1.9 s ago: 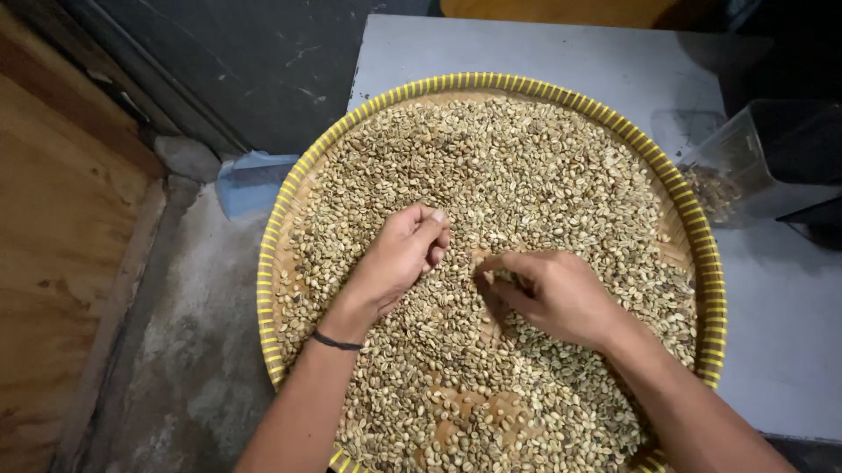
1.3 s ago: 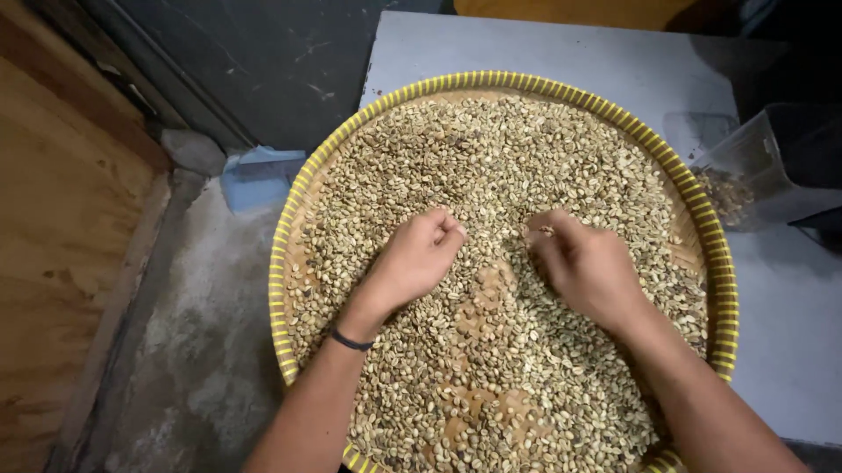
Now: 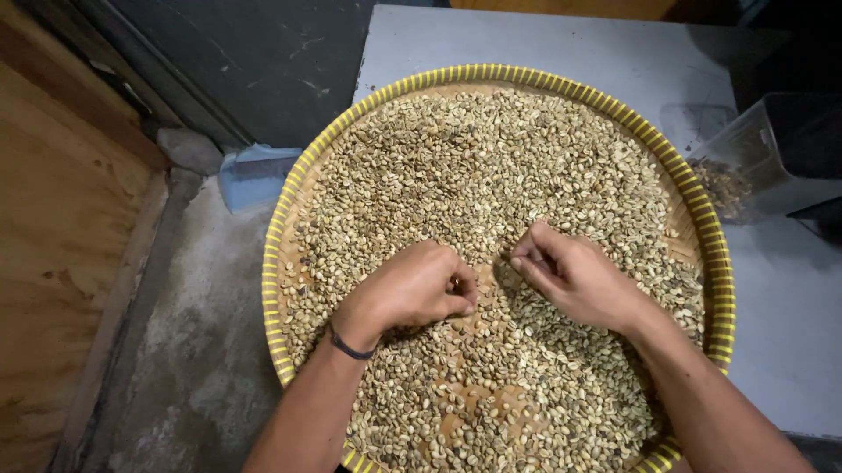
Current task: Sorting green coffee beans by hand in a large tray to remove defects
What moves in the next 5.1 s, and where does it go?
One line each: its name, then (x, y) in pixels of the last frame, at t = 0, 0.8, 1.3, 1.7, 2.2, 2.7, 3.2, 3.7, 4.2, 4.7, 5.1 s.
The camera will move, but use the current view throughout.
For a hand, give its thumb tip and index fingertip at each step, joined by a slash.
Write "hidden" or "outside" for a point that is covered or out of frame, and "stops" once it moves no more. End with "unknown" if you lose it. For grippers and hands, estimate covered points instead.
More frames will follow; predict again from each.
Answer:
left hand: (469, 314)/(468, 313) (460, 323)/(453, 321) (465, 315)/(450, 317) (478, 292)/(469, 298) (446, 212)/(446, 214) (414, 200)/(431, 212) (436, 259)/(449, 255) (426, 261)/(436, 251) (433, 258)/(444, 254) (417, 204)/(423, 222) (413, 220)/(431, 235)
right hand: (524, 273)/(520, 272) (497, 311)/(490, 309) (498, 323)/(491, 316) (532, 267)/(520, 270) (475, 327)/(446, 340) (514, 229)/(493, 222) (499, 256)/(488, 251) (456, 270)/(448, 258) (511, 232)/(497, 227) (464, 273)/(450, 271) (473, 259)/(477, 258)

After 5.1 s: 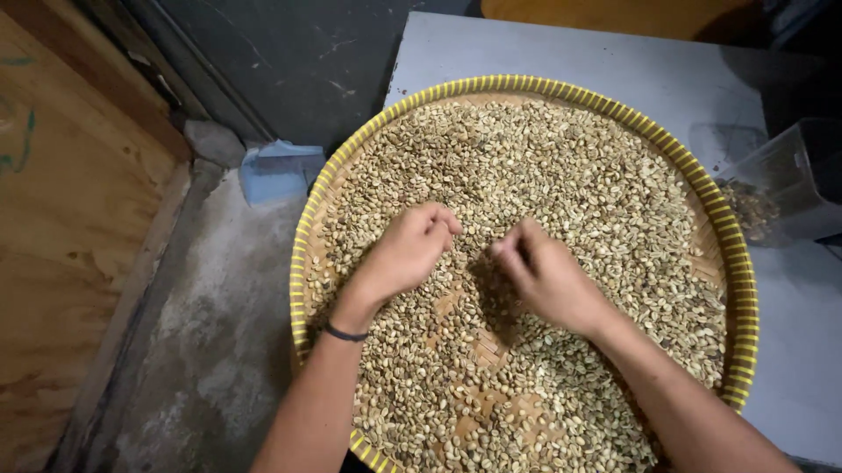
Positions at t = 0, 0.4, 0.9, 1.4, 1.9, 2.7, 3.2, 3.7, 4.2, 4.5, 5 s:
left hand: (441, 222)/(458, 238) (450, 270)/(459, 274) (451, 276)/(457, 279) (474, 282)/(481, 282) (451, 259)/(469, 254) (469, 272)/(478, 270) (434, 241)/(439, 234) (441, 242)/(452, 233) (444, 234)/(446, 240) (421, 219)/(434, 222) (433, 301)/(450, 298)
right hand: (498, 264)/(501, 263) (517, 255)/(500, 263) (523, 282)/(508, 277) (547, 281)/(533, 277) (519, 292)/(510, 289) (520, 291)/(511, 285) (510, 301)/(510, 289) (534, 272)/(529, 274) (538, 252)/(542, 240) (513, 269)/(488, 281) (484, 315)/(470, 310)

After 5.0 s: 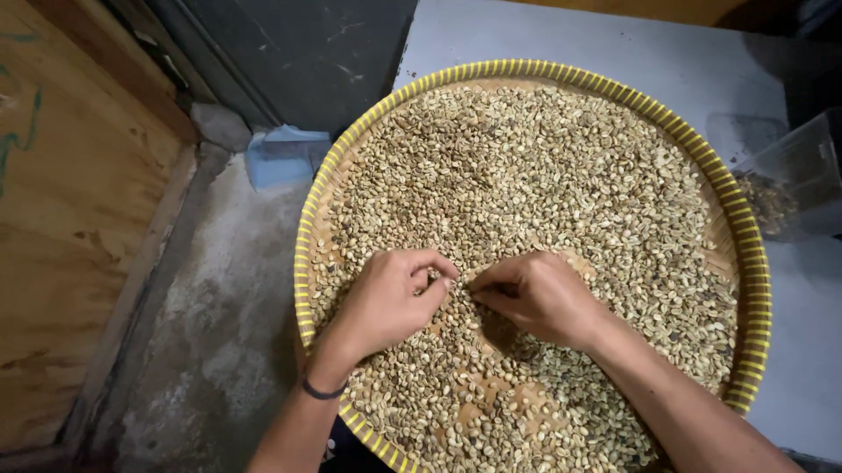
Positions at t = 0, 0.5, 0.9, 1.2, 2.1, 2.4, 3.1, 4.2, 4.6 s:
left hand: (440, 287)/(457, 285) (446, 301)/(457, 301) (437, 306)/(451, 303) (432, 316)/(447, 308) (437, 305)/(432, 310) (422, 275)/(427, 283) (396, 259)/(407, 257) (483, 227)/(500, 244) (619, 258)/(584, 208)
right hand: (490, 304)/(476, 298) (520, 265)/(520, 268) (488, 316)/(477, 320) (488, 306)/(478, 303) (485, 304)/(475, 292) (436, 362)/(443, 352) (509, 273)/(505, 260) (517, 232)/(502, 262) (549, 244)/(534, 250)

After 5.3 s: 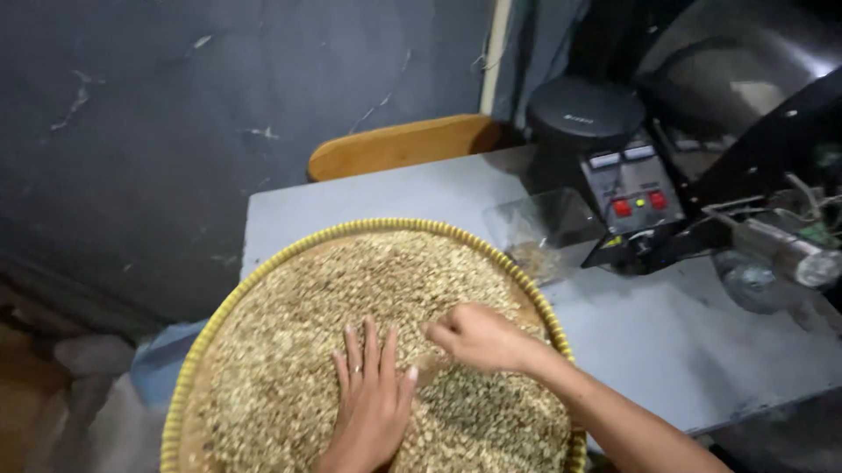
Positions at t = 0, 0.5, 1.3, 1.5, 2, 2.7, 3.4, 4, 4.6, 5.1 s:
left hand: (410, 371)/(392, 327) (426, 373)/(399, 328) (309, 377)/(268, 349) (309, 378)/(269, 350) (316, 379)/(284, 347) (330, 354)/(358, 339) (340, 368)/(350, 359) (346, 375)/(351, 365) (349, 363)/(353, 366) (321, 342)/(320, 336)
right hand: (425, 328)/(454, 357) (557, 228)/(530, 213) (343, 424)/(333, 356) (380, 440)/(356, 433) (420, 324)/(407, 319) (403, 336)/(403, 334) (394, 337)/(382, 333) (369, 356)/(359, 360) (376, 372)/(369, 374) (379, 393)/(378, 393)

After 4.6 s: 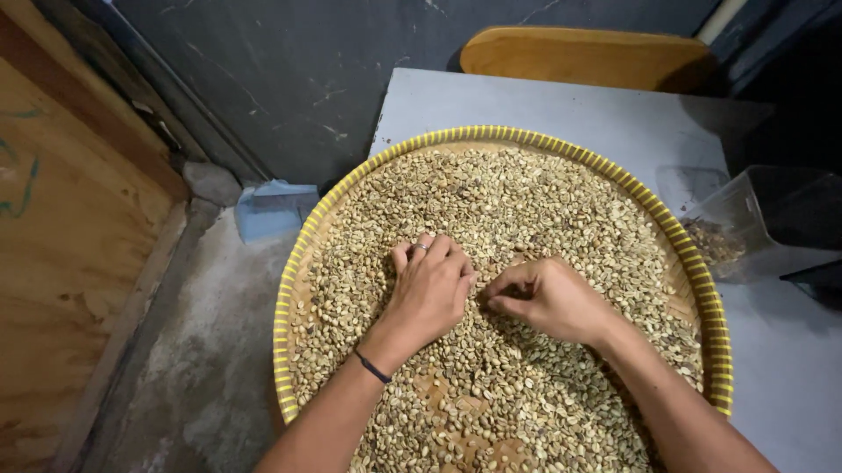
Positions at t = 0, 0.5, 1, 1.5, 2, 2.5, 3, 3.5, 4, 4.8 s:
left hand: (466, 278)/(467, 283) (450, 248)/(450, 241) (465, 273)/(478, 266) (475, 290)/(472, 291) (469, 270)/(477, 262) (465, 274)/(464, 270) (453, 214)/(459, 223) (482, 270)/(494, 268) (489, 298)/(493, 296) (499, 282)/(504, 282)
right hand: (498, 300)/(488, 299) (491, 322)/(486, 320) (526, 276)/(521, 266) (506, 263)/(497, 253) (511, 282)/(508, 272) (544, 244)/(531, 233) (513, 282)/(499, 281) (544, 261)/(529, 267) (539, 271)/(525, 267) (547, 259)/(549, 255)

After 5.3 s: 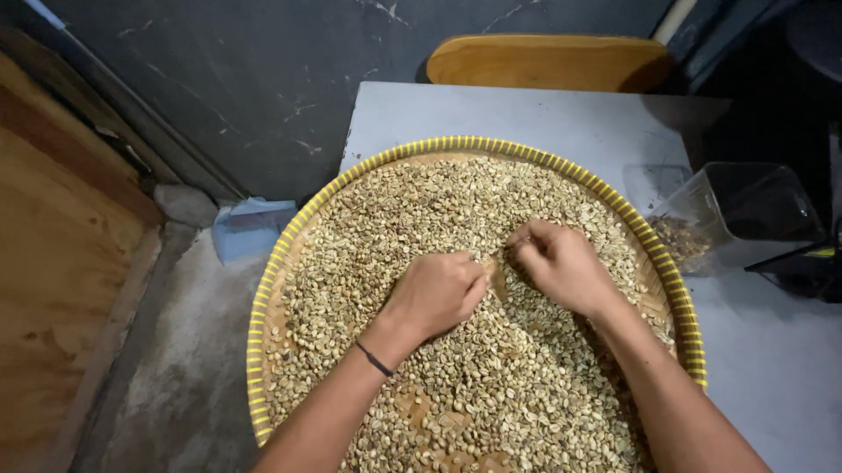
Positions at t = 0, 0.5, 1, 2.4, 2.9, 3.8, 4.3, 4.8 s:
left hand: (485, 284)/(474, 292) (452, 276)/(468, 267) (450, 290)/(467, 289) (459, 298)/(470, 296) (469, 287)/(476, 287) (428, 234)/(440, 238) (474, 286)/(481, 285) (466, 257)/(472, 268)
right hand: (524, 259)/(507, 261) (499, 278)/(489, 265) (495, 293)/(499, 288) (509, 304)/(501, 299) (530, 247)/(530, 250) (517, 262)/(509, 257) (536, 238)/(534, 235) (511, 279)/(504, 274)

